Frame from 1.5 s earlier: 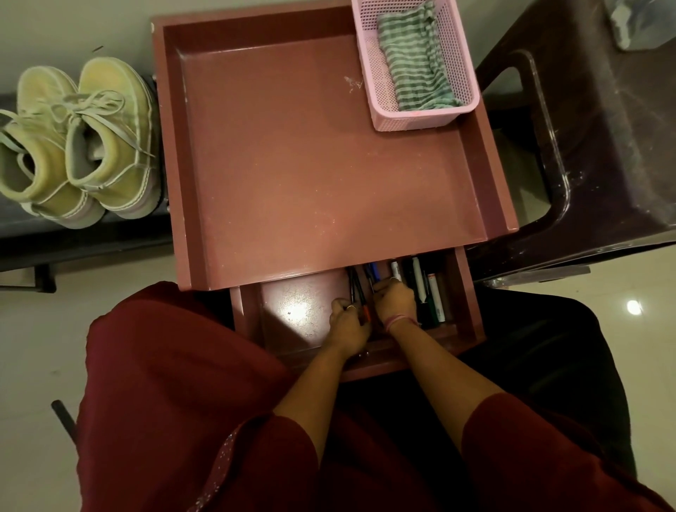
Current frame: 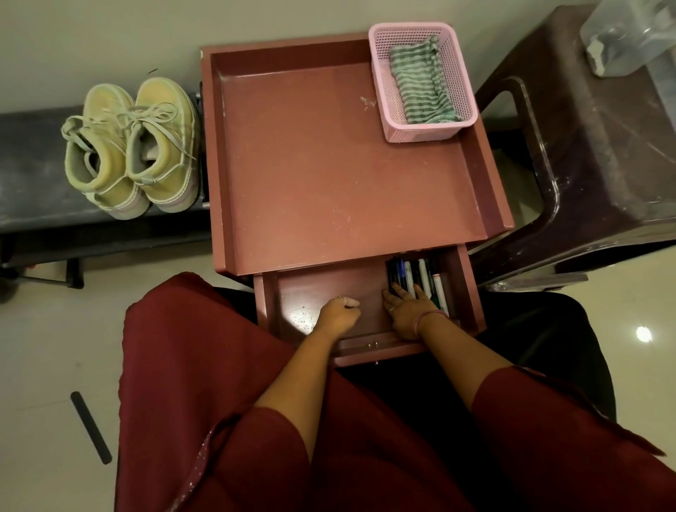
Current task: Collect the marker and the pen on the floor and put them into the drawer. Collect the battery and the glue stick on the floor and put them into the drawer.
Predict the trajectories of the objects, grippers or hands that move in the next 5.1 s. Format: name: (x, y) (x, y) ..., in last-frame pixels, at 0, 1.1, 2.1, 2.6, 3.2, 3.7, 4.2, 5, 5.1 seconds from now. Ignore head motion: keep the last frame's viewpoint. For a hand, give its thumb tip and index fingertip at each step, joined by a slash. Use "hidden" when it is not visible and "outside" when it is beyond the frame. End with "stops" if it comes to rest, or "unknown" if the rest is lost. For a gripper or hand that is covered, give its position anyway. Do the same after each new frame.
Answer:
black pen with orange cap: (395, 274) (363, 374) hidden hidden hidden hidden hidden hidden hidden
silver AA battery: hidden hidden (198, 384) (198, 384) (199, 377) (79, 354) (75, 301) (54, 309) (54, 308)
silver AA battery: hidden hidden (178, 377) (178, 377) (178, 377) (178, 377) (178, 377) (157, 372) (145, 381)
left hand: (353, 312)/(357, 306) (184, 286)/(196, 269) (108, 438)/(111, 429) (194, 408)/(196, 396) (209, 388)/(210, 382) (97, 352)/(96, 346) (136, 378)/(135, 380) (153, 370)/(161, 371) (137, 382)/(140, 377)
right hand: (396, 317)/(384, 298) (234, 281)/(212, 275) (57, 366)/(48, 362) (108, 348)/(103, 347) (110, 342)/(107, 339) (51, 319)/(55, 330) (61, 289)/(55, 304) (41, 297)/(32, 309) (42, 296)/(33, 307)

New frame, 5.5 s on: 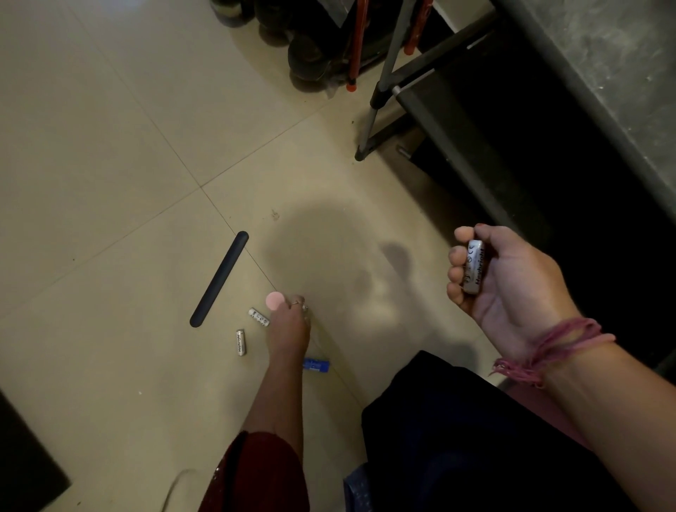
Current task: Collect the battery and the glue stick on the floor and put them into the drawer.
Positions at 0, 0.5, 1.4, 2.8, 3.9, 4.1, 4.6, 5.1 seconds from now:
silver AA battery: (474, 266) (456, 270) (456, 295) (454, 290) (551, 333) outside hidden hidden
silver AA battery: (321, 317) (328, 297) (459, 284) (452, 282) (533, 316) outside hidden hidden
silver AA battery: (303, 307) (336, 293) (460, 275) (453, 272) (522, 294) outside hidden hidden
silver AA battery: (259, 317) (259, 317) (259, 317) hidden (321, 394) (379, 403) hidden hidden
silver AA battery: (241, 342) (241, 342) (241, 342) (239, 342) (307, 356) (370, 371) hidden hidden
left hand: (299, 313)/(298, 300) (337, 288)/(339, 296) (306, 295)/(306, 279) (227, 342)/(226, 338) (317, 352)/(317, 348) (383, 347)/(395, 345) unknown
right hand: (473, 228)/(453, 233) (454, 232)/(437, 238) (453, 234)/(458, 259) (444, 231)/(446, 256) (543, 270)/(512, 250) outside unknown

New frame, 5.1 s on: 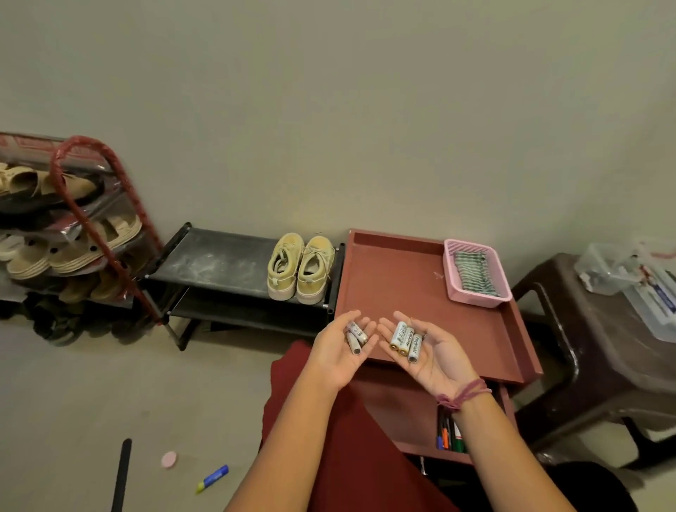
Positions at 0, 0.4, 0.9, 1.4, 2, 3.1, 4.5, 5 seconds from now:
silver AA battery: (415, 347) (449, 371) (443, 417) (425, 430) (421, 433) hidden hidden hidden
silver AA battery: (406, 340) (442, 364) (438, 413) (425, 424) (419, 428) hidden hidden hidden
silver AA battery: (398, 335) (433, 359) (433, 410) (424, 423) (417, 428) hidden hidden hidden
silver AA battery: (353, 342) (378, 364) (388, 396) (390, 385) (390, 378) (416, 395) (413, 439) (417, 438)
silver AA battery: (358, 333) (390, 359) (394, 395) (392, 380) (393, 373) (416, 389) (404, 436) (409, 436)
left hand: (364, 316)/(368, 315) (396, 348)/(400, 337) (395, 391)/(398, 382) (398, 376)/(397, 366) (401, 372)/(398, 359) (409, 369)/(413, 374) (381, 351)/(384, 346) (384, 351)/(386, 346)
right hand: (413, 326)/(391, 314) (438, 347)/(422, 341) (429, 403)/(425, 395) (420, 425)/(424, 426) (421, 431)/(421, 427) (409, 369)/(397, 377) (401, 421)/(402, 421) (411, 430)/(406, 424)

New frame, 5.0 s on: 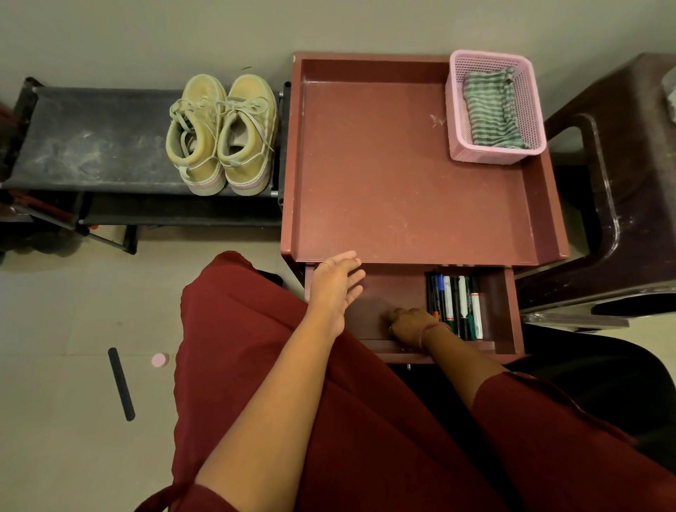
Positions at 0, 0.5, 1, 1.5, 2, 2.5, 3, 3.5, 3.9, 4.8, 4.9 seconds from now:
left hand: (355, 261)/(358, 253) (354, 262)/(356, 253) (354, 261)/(357, 252) (354, 261)/(356, 252) (355, 261)/(358, 253) (355, 262)/(359, 252) (354, 260)/(358, 251) (280, 259)/(283, 245) (88, 320)/(93, 306) (180, 397)/(182, 387) (186, 392)/(188, 383)
right hand: (395, 324)/(390, 314) (407, 315)/(398, 314) (420, 314)/(396, 309) (431, 309)/(408, 305) (441, 317)/(414, 311) (409, 321)/(392, 319) (411, 327)/(390, 323) (370, 274)/(351, 272) (163, 253)/(145, 253) (117, 308)/(115, 313) (128, 312)/(126, 317)

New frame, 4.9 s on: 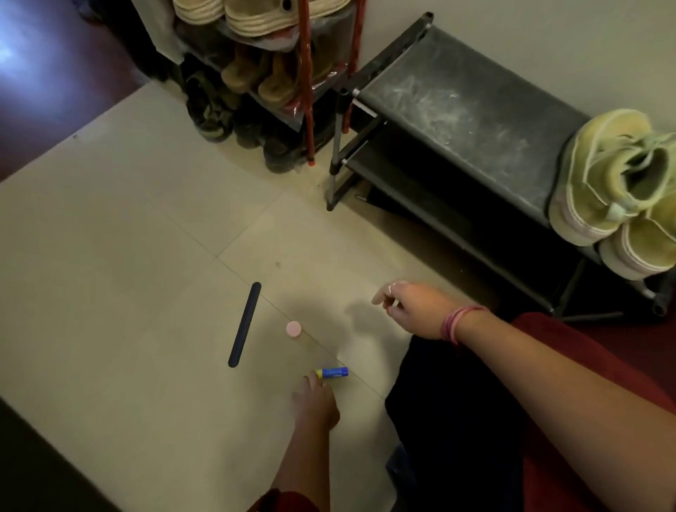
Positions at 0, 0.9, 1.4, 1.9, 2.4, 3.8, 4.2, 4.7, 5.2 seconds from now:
blue and yellow glue stick: (332, 373) (332, 381) (395, 290) (418, 273) (418, 274) outside outside outside outside
small round pink container: (294, 328) (294, 328) (294, 328) (293, 328) (297, 348) (454, 329) outside outside outside
left hand: (323, 398)/(320, 383) (337, 394)/(331, 387) (411, 312)/(411, 293) (303, 341)/(294, 318) (308, 359)/(301, 346) (479, 354)/(452, 309) outside outside outside
right hand: (389, 301)/(371, 299) (388, 297)/(372, 294) (370, 267)/(364, 263) (395, 249)/(391, 242) (392, 252)/(387, 246) outside outside outside outside

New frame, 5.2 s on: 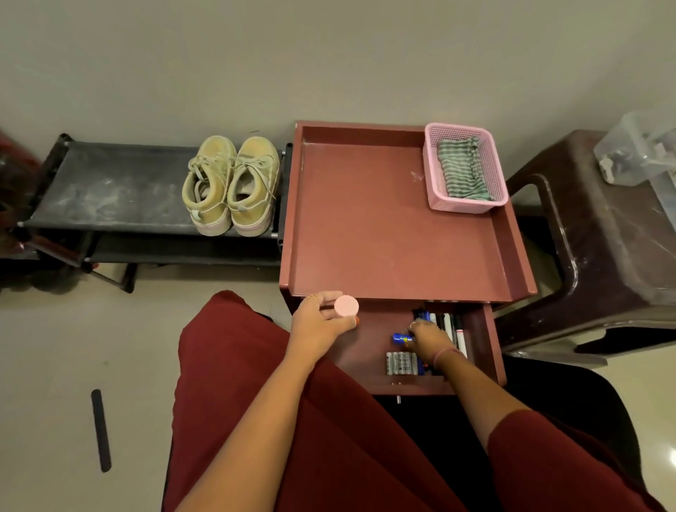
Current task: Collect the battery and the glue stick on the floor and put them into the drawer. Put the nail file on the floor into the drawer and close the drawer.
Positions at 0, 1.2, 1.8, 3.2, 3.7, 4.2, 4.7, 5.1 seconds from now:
blue and yellow glue stick: (406, 339) (394, 347) (394, 347) (394, 347) (394, 347) (394, 347) hidden hidden
small round pink container: (346, 306) (348, 303) (355, 314) (374, 366) (371, 369) hidden hidden hidden
left hand: (355, 323)/(342, 297) (358, 319)/(344, 292) (365, 331)/(354, 299) (315, 291)/(313, 279) (286, 284)/(284, 272) (67, 359)/(73, 349) (88, 453)/(82, 459) (106, 458)/(87, 470)
right hand: (405, 342)/(410, 342) (409, 337)/(403, 338) (361, 311)/(357, 311) (377, 365)/(373, 358) (378, 314)/(367, 313) (176, 296)/(162, 297) (75, 322)/(67, 326) (108, 339)/(96, 338)

